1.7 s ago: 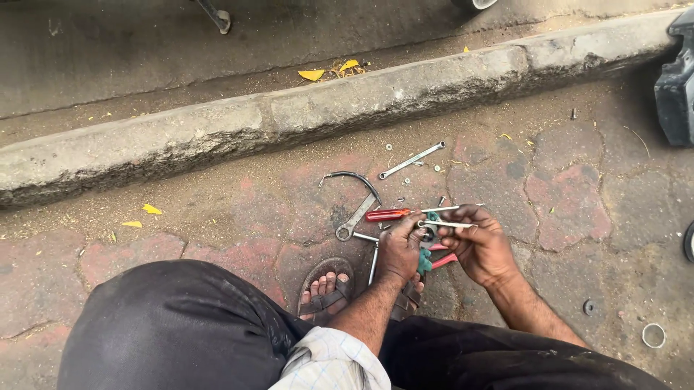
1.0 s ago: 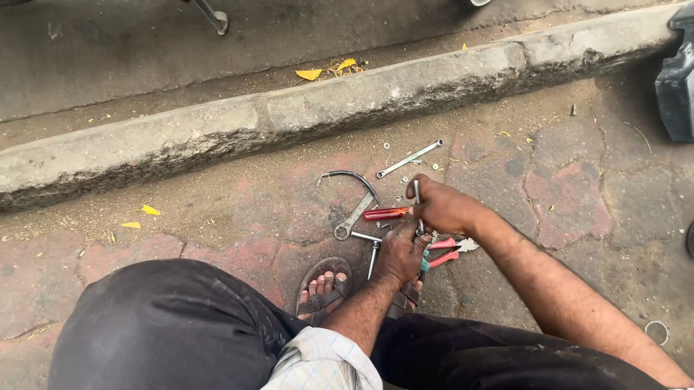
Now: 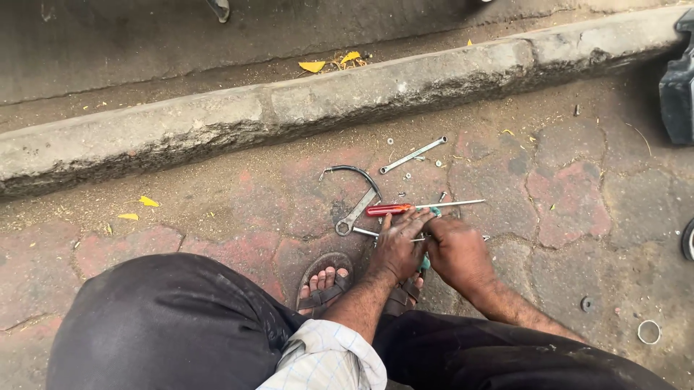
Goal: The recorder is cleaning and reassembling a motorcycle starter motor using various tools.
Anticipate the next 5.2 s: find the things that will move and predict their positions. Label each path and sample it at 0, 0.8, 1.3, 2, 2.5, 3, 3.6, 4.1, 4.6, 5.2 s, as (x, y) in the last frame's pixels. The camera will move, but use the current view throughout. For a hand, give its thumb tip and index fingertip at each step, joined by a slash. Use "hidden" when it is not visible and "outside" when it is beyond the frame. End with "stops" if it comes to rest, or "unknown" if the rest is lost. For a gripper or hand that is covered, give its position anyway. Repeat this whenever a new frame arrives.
silver starter motor: hidden (421, 236) (423, 230) (426, 221) (421, 224) (425, 228) (429, 233) (430, 231) (426, 228) hidden
small slim silver wrench: (420, 239) hidden hidden hidden (447, 220) (442, 222) (435, 224) (451, 236) (449, 213) (391, 245)
left hand: (427, 239)/(429, 212) (424, 236)/(426, 210) (428, 237)/(425, 216) (416, 234)/(420, 210) (420, 233)/(420, 211) (429, 243)/(424, 219) (424, 242)/(431, 216) (424, 237)/(427, 213) (426, 236)/(429, 215) (427, 242)/(419, 227)
right hand: (428, 237)/(434, 231) (438, 229)/(420, 218) (408, 252)/(391, 236) (428, 249)/(422, 233) (444, 215)/(454, 214) (405, 256)/(385, 236) (431, 248)/(441, 246) (458, 227)/(487, 213) (445, 205)/(453, 205) (410, 242)/(398, 234)

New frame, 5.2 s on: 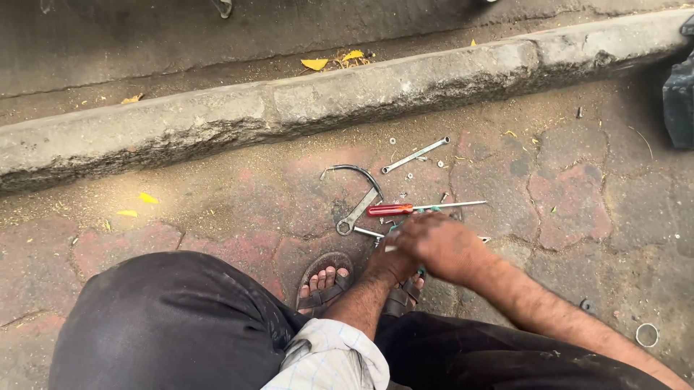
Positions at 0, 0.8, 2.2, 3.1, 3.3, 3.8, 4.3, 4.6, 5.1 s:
small slim silver wrench: (393, 248) hidden (404, 247) (443, 224) (443, 224) (458, 218) (423, 224) (458, 237) (409, 269)
left hand: (428, 245)/(420, 230) (427, 243)/(432, 217) (427, 238)/(433, 218) (433, 240)/(432, 211) (433, 238)/(437, 210) (437, 244)/(438, 210) (439, 241)/(438, 222) stops
right hand: (412, 245)/(400, 237) (438, 250)/(435, 239) (410, 269)/(404, 246) (446, 248)/(434, 223) (445, 247)/(437, 226) (450, 215)/(461, 210) (411, 288)/(391, 270) (447, 265)/(455, 246) (427, 269)/(407, 255)

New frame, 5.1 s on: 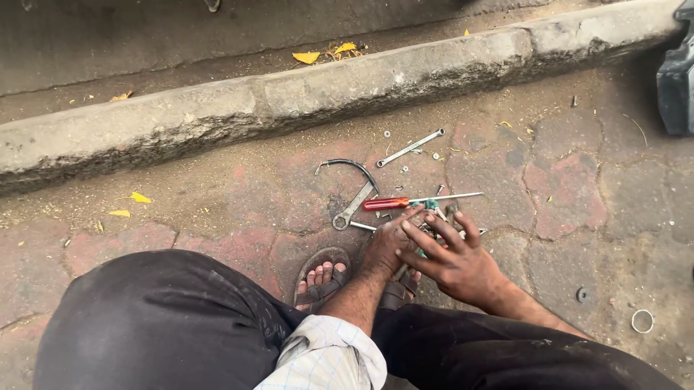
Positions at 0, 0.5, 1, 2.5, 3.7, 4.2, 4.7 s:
silver starter motor: (424, 224) (430, 227) (423, 223) (439, 225) (446, 230) (433, 224) (435, 220)
small slim silver wrench: (406, 265) (443, 217) hidden (465, 272) (494, 254) (481, 220) (467, 241)
left hand: (431, 251)/(434, 216) (428, 239)/(436, 216) (425, 244)/(422, 209) (446, 243)/(434, 216) (451, 251)/(459, 240) (440, 238)/(443, 207) (437, 249)/(450, 223)
right hand: (424, 265)/(403, 251) (449, 245)/(445, 216) (441, 249)/(433, 244) (476, 239)/(477, 241) (510, 265)/(513, 265) (476, 219)/(476, 223) (452, 254)/(439, 243)

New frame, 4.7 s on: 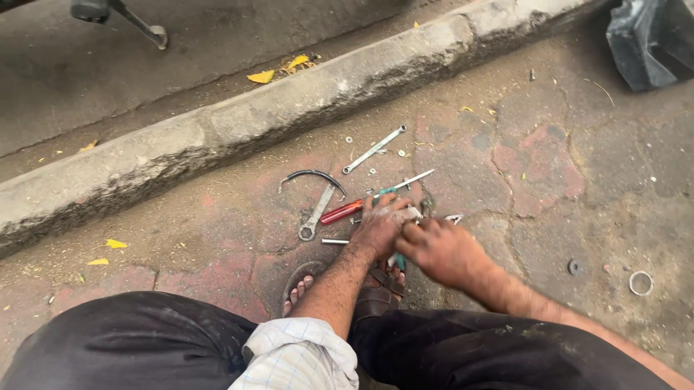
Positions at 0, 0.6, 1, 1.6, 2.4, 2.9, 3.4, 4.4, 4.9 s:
small slim silver wrench: (433, 234) (414, 267) (417, 263) (420, 266) (408, 247) (401, 236) (436, 232) (401, 224) (430, 230)
left hand: (410, 246)/(419, 218) (415, 244)/(422, 227) (419, 247)/(423, 225) (420, 240)/(415, 220) (418, 232)/(414, 216) (417, 234)/(416, 215) stops
right hand: (420, 251)/(405, 242) (424, 256)/(412, 244) (424, 249)/(416, 241) (426, 243)/(432, 235) (433, 225)/(441, 219) (420, 223)/(421, 238) (433, 239)/(436, 219) (417, 219)/(421, 238) (442, 238)/(432, 212)

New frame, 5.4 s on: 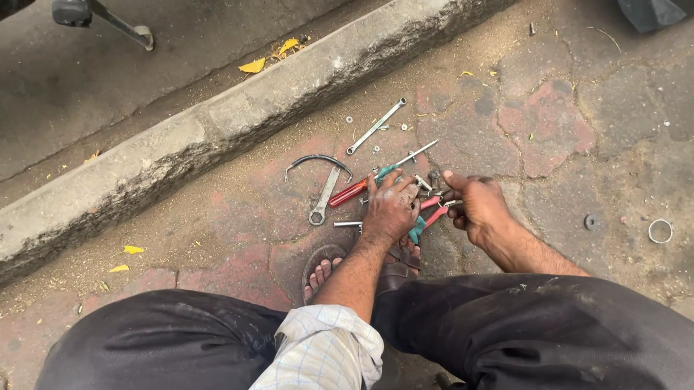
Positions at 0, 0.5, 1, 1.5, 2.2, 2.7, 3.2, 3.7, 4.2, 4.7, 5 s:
small slim silver wrench: (450, 203) (432, 209) (414, 215) (443, 198) (424, 194) (412, 192) (431, 190) (452, 188) (415, 216) (448, 196) (456, 180)
right hand: (445, 182)/(452, 185) (434, 195)/(440, 181) (431, 198)/(440, 204) (438, 205)/(446, 177) (425, 217)/(402, 194) (426, 179)/(421, 207) (434, 206)/(436, 198) (432, 198)/(439, 175) (425, 208)/(431, 183) (440, 205)/(454, 171) (440, 185)/(438, 194)

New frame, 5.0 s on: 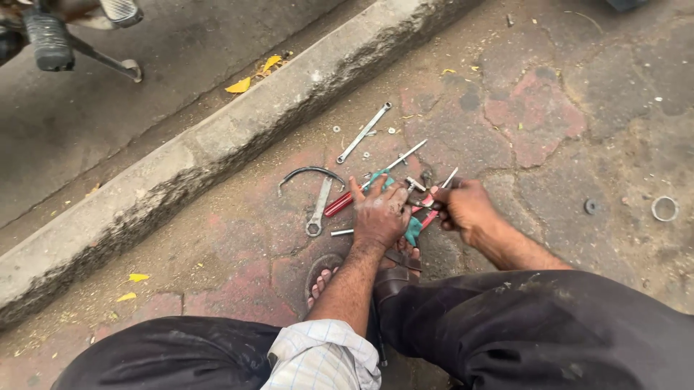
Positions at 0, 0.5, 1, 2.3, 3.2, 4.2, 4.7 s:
silver starter motor: (403, 204) (399, 201) (396, 205) (394, 205) (403, 192) (395, 141) (518, 135)
teal cloth: (412, 229) (412, 229) (412, 229) (412, 229) (390, 216) (446, 201) (547, 86)
small slim silver wrench: (446, 183) (442, 219) (439, 254) stops
left hand: (407, 207)/(403, 189) (408, 209)/(401, 176) (406, 218)/(395, 177) (405, 224)/(396, 174) (394, 182)/(384, 162) (347, 123)/(381, 125) (444, 95)/(500, 94)
right hand: (432, 188)/(432, 197) (424, 221)/(415, 217) (420, 209)/(426, 194) (401, 203)/(404, 203) (422, 186)/(410, 183) (481, 203)/(466, 206) (526, 200)/(566, 74)

